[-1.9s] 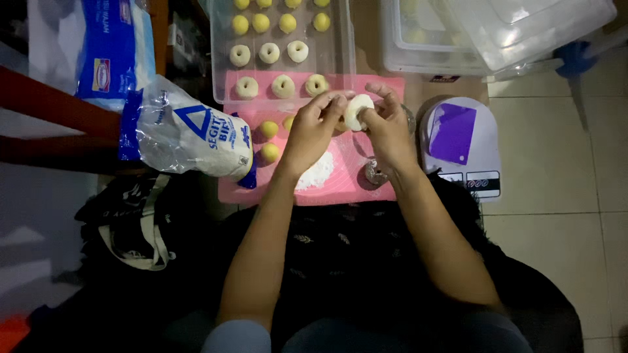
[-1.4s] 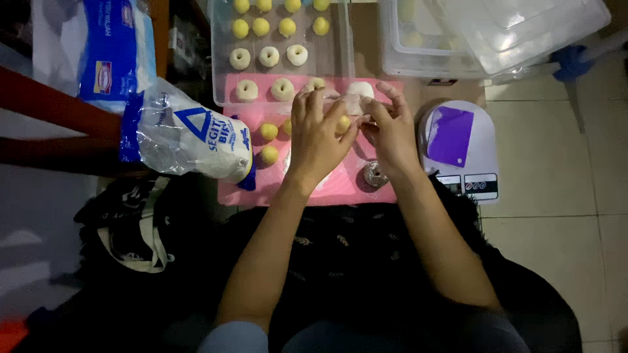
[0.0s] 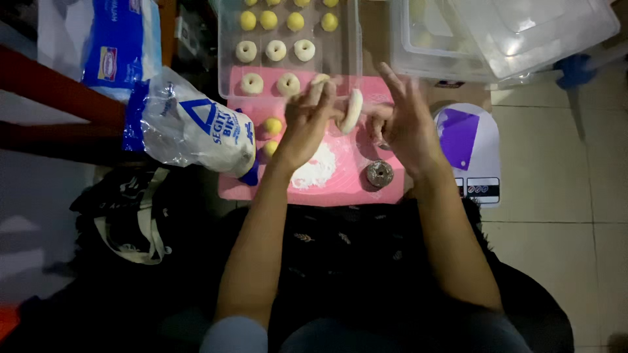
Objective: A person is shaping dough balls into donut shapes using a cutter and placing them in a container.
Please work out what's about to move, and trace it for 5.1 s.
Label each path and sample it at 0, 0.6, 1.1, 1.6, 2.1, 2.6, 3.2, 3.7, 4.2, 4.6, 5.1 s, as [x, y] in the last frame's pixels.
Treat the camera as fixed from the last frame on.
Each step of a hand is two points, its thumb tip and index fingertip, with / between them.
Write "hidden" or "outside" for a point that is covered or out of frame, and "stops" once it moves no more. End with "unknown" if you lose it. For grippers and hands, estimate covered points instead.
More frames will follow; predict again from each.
pale dough ring: [351, 111] [337, 118] [339, 123] [344, 119] [311, 89] outside outside stops
clear plastic container of dough: [289, 37] [289, 37] [289, 37] [289, 37] [289, 37] [289, 37] [289, 37] [289, 37] outside outside [386, 118]
left hand: [332, 86]/[344, 80] [331, 79]/[336, 80] [325, 85]/[331, 98] [325, 74]/[341, 100] [312, 74]/[327, 98] [265, 52]/[275, 78] [264, 58]/[269, 76] [277, 68]/[280, 79] [299, 74]/[273, 102] [271, 55]/[221, 46] [270, 132]/[264, 121]
right hand: [415, 82]/[379, 64] [407, 90]/[369, 80] [404, 90]/[363, 83] [371, 101]/[362, 80] [354, 102]/[355, 98] [331, 51]/[327, 37] [341, 48]/[344, 47] [356, 41]/[358, 41] [365, 15]/[363, 29] [388, 41]/[390, 63] [622, 76]/[537, 98]

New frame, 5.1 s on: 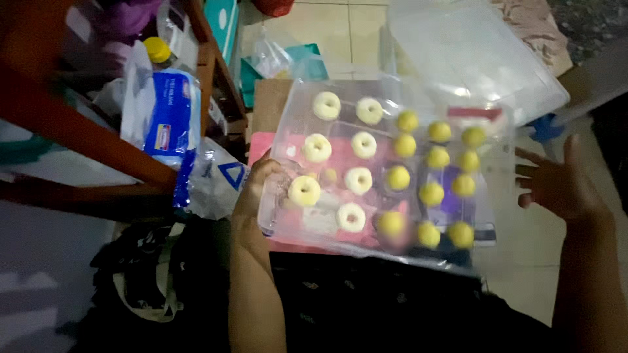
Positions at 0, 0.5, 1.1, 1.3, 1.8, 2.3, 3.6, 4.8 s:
clear plastic container of dough: [388, 172] [383, 215] [315, 82] [306, 83] [304, 99] [314, 115] stops
dough ball shaped into a ring: [391, 225] [391, 225] [391, 225] [391, 225] [391, 225] [391, 225] [319, 205] [322, 211]
left hand: [291, 186]/[285, 178] [252, 133]/[292, 145] [229, 120]/[244, 117] [255, 128]/[257, 129] [274, 135]/[268, 137] [251, 136]/[249, 135] [275, 135]/[275, 129] [292, 131]/[293, 125]
right hand: [573, 135]/[511, 152] [513, 198]/[477, 192] [386, 131]/[374, 135] [371, 125]/[353, 138] [357, 135]/[360, 130] [363, 132]/[377, 110] [321, 213]/[318, 205] [326, 216]/[324, 214]

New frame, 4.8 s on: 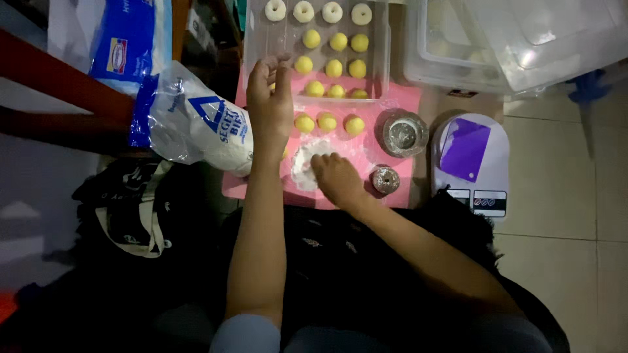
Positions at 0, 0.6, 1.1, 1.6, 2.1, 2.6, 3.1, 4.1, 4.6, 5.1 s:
dough ball shaped into a ring: [318, 165] [327, 164] [332, 164] [342, 150] [353, 160] stops
metal donut cutter: [385, 179] [385, 179] [385, 179] [385, 179] [385, 177] [358, 157] stops
left hand: [283, 66]/[287, 58] [280, 68]/[286, 59] [281, 68]/[286, 59] [286, 67]/[286, 61] [289, 67]/[292, 60] [314, 76]/[318, 67] [318, 82]/[320, 74] [319, 83]/[324, 76] [318, 80]/[319, 73] [316, 81]/[317, 74]
right hand: [322, 170]/[320, 168] [350, 171]/[327, 163] [334, 156]/[331, 150] [345, 151]/[338, 145] [384, 172]/[372, 146] [353, 170]/[359, 143] [365, 163]/[355, 144] [354, 172]/[350, 140] [359, 167]/[353, 134] [359, 160]/[357, 138]

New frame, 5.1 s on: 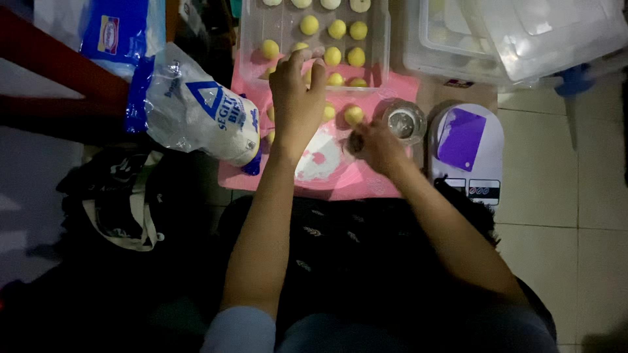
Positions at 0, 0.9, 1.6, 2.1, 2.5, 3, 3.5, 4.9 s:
dough ball shaped into a ring: [351, 147] [351, 147] [349, 142] [347, 132] [359, 102] [362, 101] [357, 108] [359, 103]
metal donut cutter: [355, 143] [360, 142] [378, 168] stops
left hand: [319, 63]/[319, 56] [321, 68]/[326, 60] [327, 73]/[331, 65] [330, 77]/[330, 71] [370, 110]/[363, 104] [367, 102]/[364, 99] [363, 111]/[345, 125] [365, 105]/[361, 103]
right hand: [356, 148]/[354, 125] [357, 146]/[360, 122] [357, 147]/[346, 129] [345, 136]/[349, 123] [357, 111]/[356, 97] [384, 97]/[380, 84] [365, 104]/[374, 92] [374, 101]/[375, 92]

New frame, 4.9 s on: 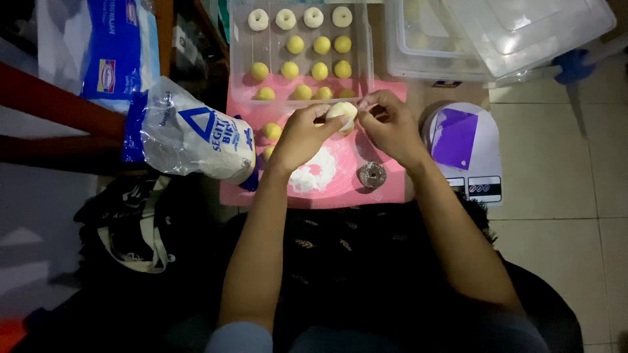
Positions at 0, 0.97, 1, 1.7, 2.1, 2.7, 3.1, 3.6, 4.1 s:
dough ball shaped into a ring: [341, 116] [349, 107] [351, 107] [361, 96] [352, 92] [336, 102] [345, 104] [339, 115] [336, 119]
left hand: [347, 117]/[344, 116] [343, 105]/[347, 103] [343, 105]/[346, 103] [359, 114]/[346, 109] [351, 120]/[338, 100] [347, 110]/[325, 106] [334, 93]/[326, 86] [313, 81]/[322, 77] [317, 94]/[319, 111]
right hand: [358, 112]/[359, 104] [346, 109]/[348, 115] [348, 109]/[350, 115] [356, 106]/[354, 111] [365, 89]/[352, 101] [362, 97]/[368, 82] [381, 83]/[354, 92] [379, 88]/[332, 127] [383, 85]/[332, 120]

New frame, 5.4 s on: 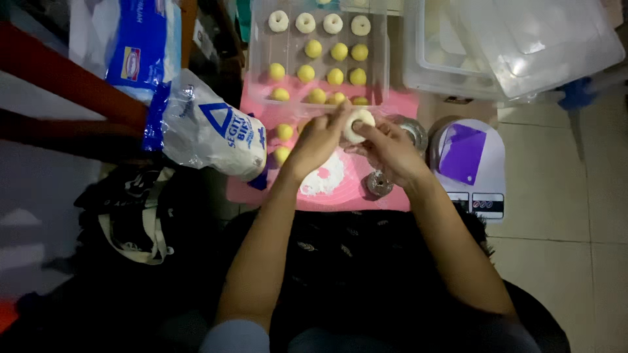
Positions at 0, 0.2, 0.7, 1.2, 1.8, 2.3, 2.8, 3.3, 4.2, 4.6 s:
dough ball shaped into a ring: [358, 126] [360, 125] [326, 64] [273, 47] stops
yellow dough ball: [313, 48] [313, 48] [313, 48] [313, 48] [308, 51] [322, 124] [323, 157] [325, 154] [331, 155] [323, 157]
left hand: [352, 101]/[354, 119] [354, 97]/[355, 119] [344, 146]/[329, 154] [338, 151]/[336, 160] [336, 141]/[329, 150] [297, 110]/[292, 121] [306, 113]/[300, 121] [316, 116]/[309, 123] stops
right hand: [351, 123]/[352, 122] [357, 124]/[358, 114] [331, 66]/[338, 61] [279, 50]/[283, 47] [309, 56]/[309, 54] [325, 140]/[327, 138] [326, 156]/[325, 154] [323, 158]/[324, 158] [335, 156]/[327, 154] [335, 161]/[332, 158]

